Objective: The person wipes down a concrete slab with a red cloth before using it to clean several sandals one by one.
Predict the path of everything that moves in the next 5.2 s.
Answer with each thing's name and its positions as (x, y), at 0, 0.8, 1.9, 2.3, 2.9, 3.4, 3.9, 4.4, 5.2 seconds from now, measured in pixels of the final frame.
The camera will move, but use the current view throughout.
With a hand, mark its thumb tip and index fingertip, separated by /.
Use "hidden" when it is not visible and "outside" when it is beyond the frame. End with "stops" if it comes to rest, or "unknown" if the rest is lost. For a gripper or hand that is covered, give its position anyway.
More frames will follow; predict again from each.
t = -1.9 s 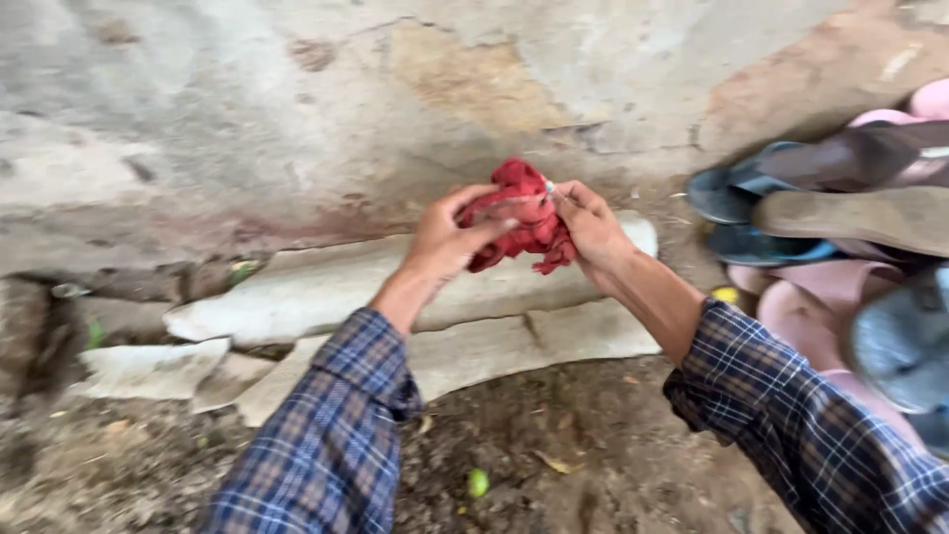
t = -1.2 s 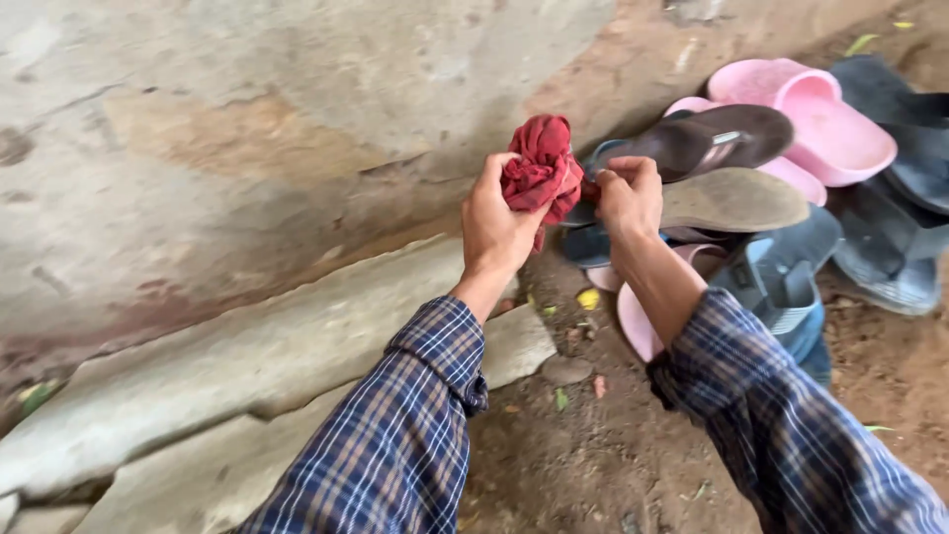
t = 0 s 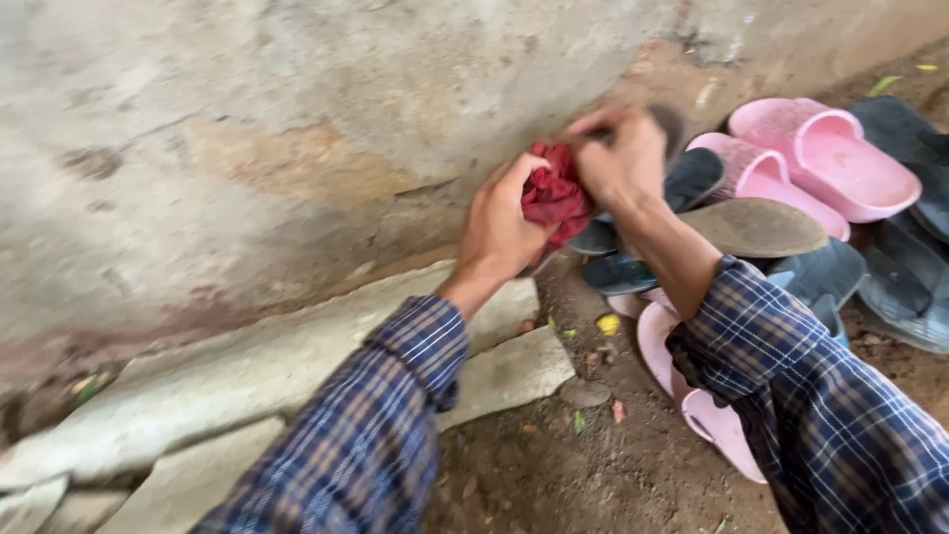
red cloth: (556, 193) (337, 340) (332, 315) (358, 343) (357, 355) (334, 357) (352, 339) (333, 373) (350, 416)
brown flip-flop: (630, 156) (392, 299) (378, 325) (364, 341) (342, 395) (365, 357) (404, 384) (392, 398) (380, 344)
left hand: (566, 204)/(542, 162) (344, 357)/(341, 321) (346, 332)/(340, 306) (338, 324)/(326, 288) (341, 304)/(330, 299) (323, 340)/(299, 319) (359, 348)/(356, 324) (340, 365)/(337, 346) (380, 386)/(359, 357)
right hand: (583, 141)/(577, 134) (372, 281)/(339, 276) (371, 254)/(343, 261) (372, 223)/(352, 231) (338, 254)/(338, 270) (361, 237)/(357, 238) (353, 254)/(348, 246) (346, 254)/(343, 262) (388, 284)/(397, 260)

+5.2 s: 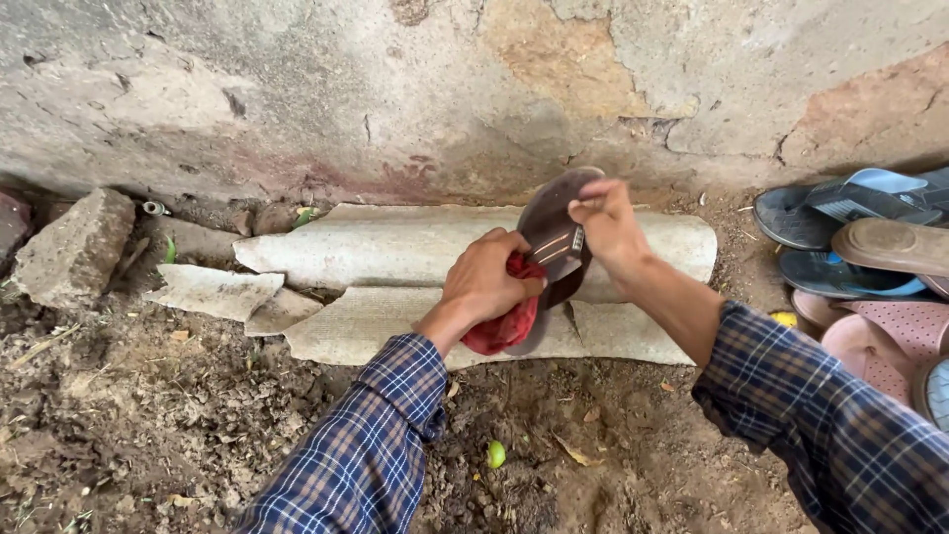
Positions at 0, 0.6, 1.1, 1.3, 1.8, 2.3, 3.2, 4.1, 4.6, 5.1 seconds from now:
red cloth: (504, 309) (505, 278) (478, 295) (458, 298) (476, 337) (476, 339) (479, 341) (436, 313) (449, 329) (445, 324)
brown flip-flop: (552, 255) (552, 236) (531, 271) (525, 308) (505, 314) (498, 313) (496, 308) (493, 311) stops
left hand: (542, 292)/(526, 261) (519, 291)/(523, 252) (518, 282)/(516, 246) (502, 292)/(508, 266) (524, 315)/(504, 302) (524, 316)/(507, 307) (520, 312)/(506, 315) (431, 290)/(442, 286) (442, 318)/(451, 304) (459, 333)/(479, 308)
right hand: (580, 202)/(594, 183) (570, 211)/(569, 210) (573, 235)/(568, 232) (574, 274)/(565, 278) (569, 310)/(556, 316) (550, 318)/(545, 319) (553, 318)/(548, 320) (537, 327)/(547, 321) (548, 318)/(545, 309) (553, 372)/(547, 293)

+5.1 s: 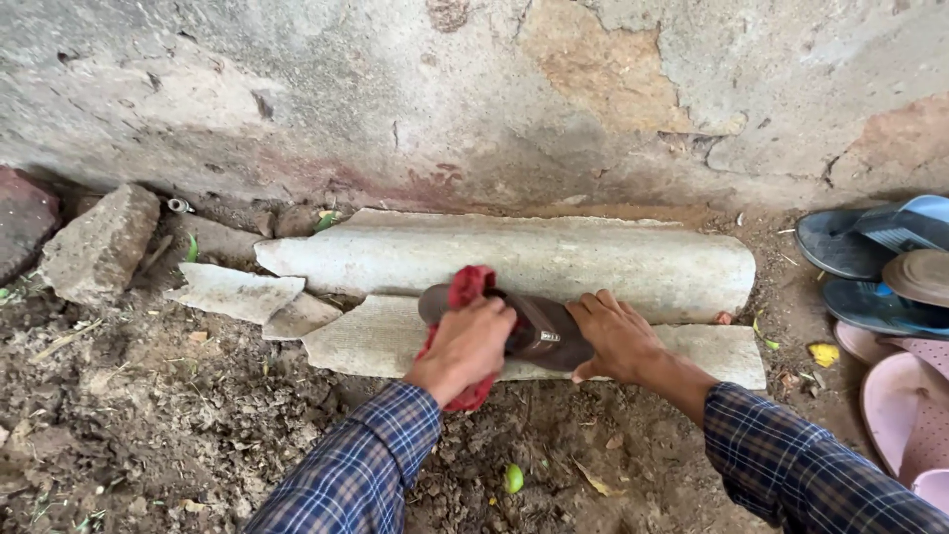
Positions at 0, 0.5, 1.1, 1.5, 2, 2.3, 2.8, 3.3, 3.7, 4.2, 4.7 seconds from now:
red cloth: (466, 334) (459, 338) (636, 328) (674, 264) (625, 307) (620, 320) (613, 356) (624, 352) (619, 342) (647, 344) (617, 358)
brown flip-flop: (519, 326) (518, 325) (525, 335) (526, 330) (480, 323) (483, 322) (482, 324) (482, 322) (480, 322) (494, 318) (455, 303)
left hand: (479, 343)/(501, 318) (467, 316)/(465, 294) (568, 317)/(555, 278) (561, 380)/(570, 329) (545, 346)/(524, 296) (546, 342)/(524, 296) (544, 348)/(527, 287) (541, 345)/(514, 284) (541, 347)/(513, 290) (474, 326)/(466, 291) (424, 294)/(416, 305)
right hand: (576, 388)/(572, 304) (581, 385)/(577, 301) (635, 314)/(618, 271) (674, 254)/(710, 190) (591, 317)/(566, 288) (586, 330)/(567, 303) (569, 337)/(562, 319) (581, 321)/(572, 311) (581, 321)/(572, 302) (587, 356)/(583, 296) (514, 313)/(536, 314)

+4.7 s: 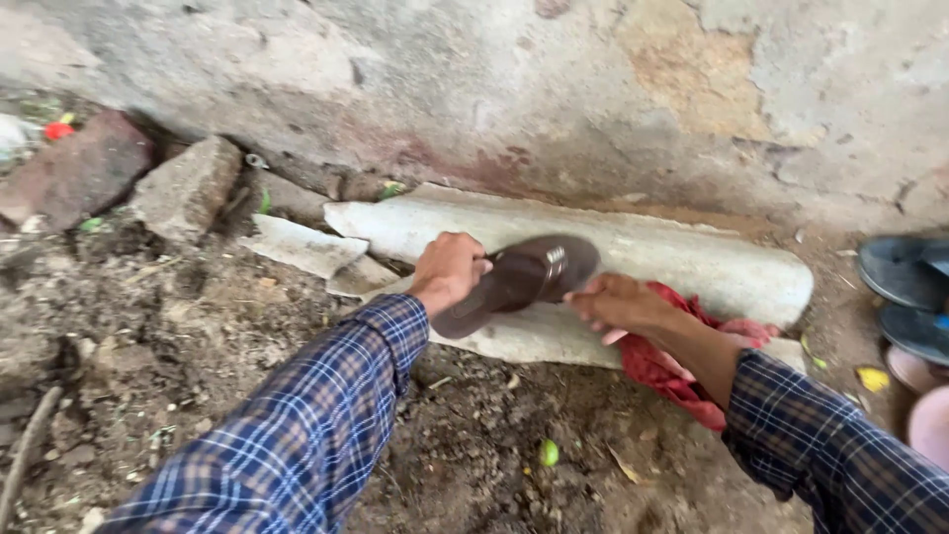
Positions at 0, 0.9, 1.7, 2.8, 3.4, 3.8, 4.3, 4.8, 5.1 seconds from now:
red cloth: (682, 356) (682, 356) (682, 356) (682, 356) (682, 356) (696, 369) (625, 256) (682, 251) (749, 222)
brown flip-flop: (516, 282) (404, 232) (389, 234) (387, 232) (388, 222) stops
left hand: (491, 268)/(481, 278) (380, 238)/(371, 235) (363, 240)/(353, 235) (364, 232)/(356, 225) (525, 282)/(524, 253) (604, 346)/(612, 295) (616, 254)/(614, 222) (670, 269)/(674, 184) (734, 218)/(713, 159)
right hand: (572, 297)/(592, 303) (415, 271)/(418, 260) (424, 269)/(408, 252) (414, 271)/(412, 241) (552, 289)/(560, 271) (664, 334)/(649, 309) (672, 239)/(678, 193) (685, 257)/(685, 225) (760, 209)/(768, 182)

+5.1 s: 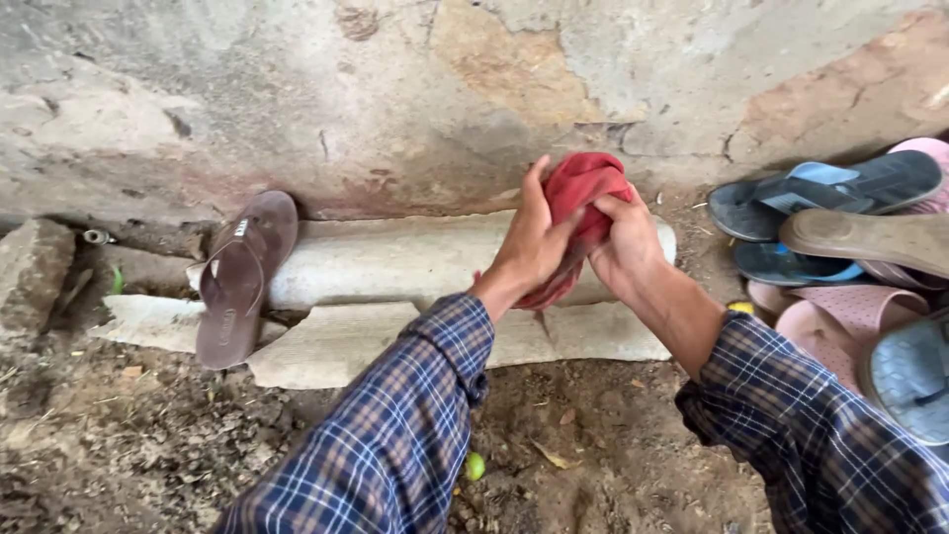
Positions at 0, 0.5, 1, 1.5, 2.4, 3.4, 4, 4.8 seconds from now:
red cloth: (583, 208) (660, 217) (661, 198) (663, 196) (823, 249) (519, 209) (494, 240) (586, 279)
brown flip-flop: (875, 239) (875, 239) (875, 239) (875, 239) outside (597, 233) (557, 253) (572, 267)
left hand: (578, 204)/(547, 153) (614, 234)/(618, 206) (619, 201)/(631, 162) (632, 181)/(640, 195) (804, 260)/(781, 238) (500, 207)/(496, 214) (490, 242)/(478, 233) (563, 304)/(574, 270)
right hand: (598, 191)/(600, 164) (655, 200)/(638, 189) (673, 235)/(658, 191) (694, 188)/(666, 188) (865, 286)/(877, 216) (577, 257)/(561, 207) (585, 258)/(566, 239) (592, 266)/(576, 235)

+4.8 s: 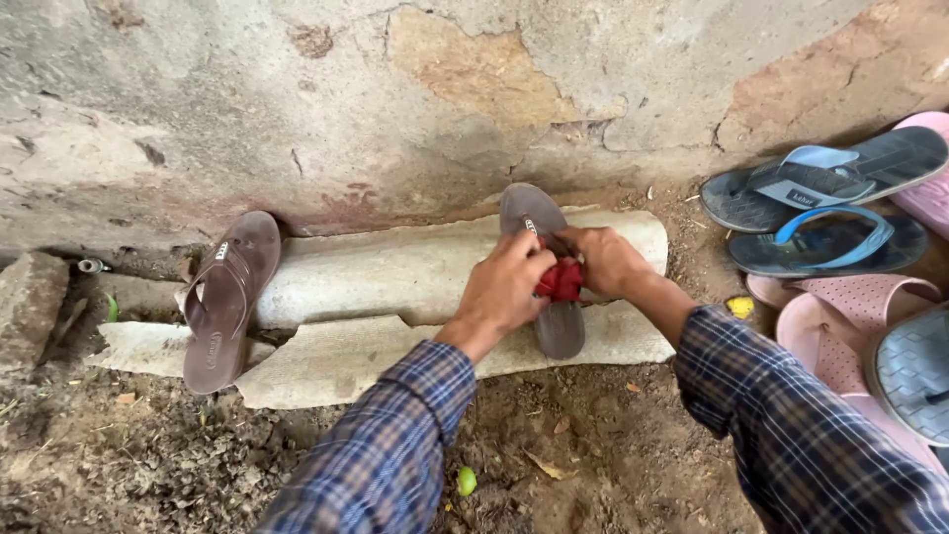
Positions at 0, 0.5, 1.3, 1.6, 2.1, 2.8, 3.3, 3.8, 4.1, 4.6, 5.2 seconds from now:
red cloth: (558, 279) (579, 319) (563, 324) (571, 353) (478, 267) (511, 312) (489, 343) (517, 316) (506, 315) (497, 325) (486, 273)
brown flip-flop: (544, 267) (543, 259) (538, 252) (539, 253) (551, 299) (556, 303) (550, 317) (566, 309) (557, 330) (557, 340) (509, 282)
left hand: (545, 302)/(555, 267) (551, 330)/(561, 326) (532, 336)/(547, 325) (553, 357)/(560, 350) (476, 275)/(470, 251) (484, 297)/(485, 289) (478, 334)/(487, 338) (484, 325)/(483, 315) (466, 320)/(474, 309) (487, 327)/(482, 317) (485, 282)/(469, 281)
right hand: (575, 261)/(558, 230) (575, 268)/(565, 237) (561, 266)/(565, 234) (563, 267)/(565, 234) (567, 278)/(547, 267) (573, 284)/(559, 267) (575, 274)/(564, 274) (579, 280)/(563, 274) (566, 301)/(564, 298) (570, 306)/(556, 298) (525, 264)/(542, 256)

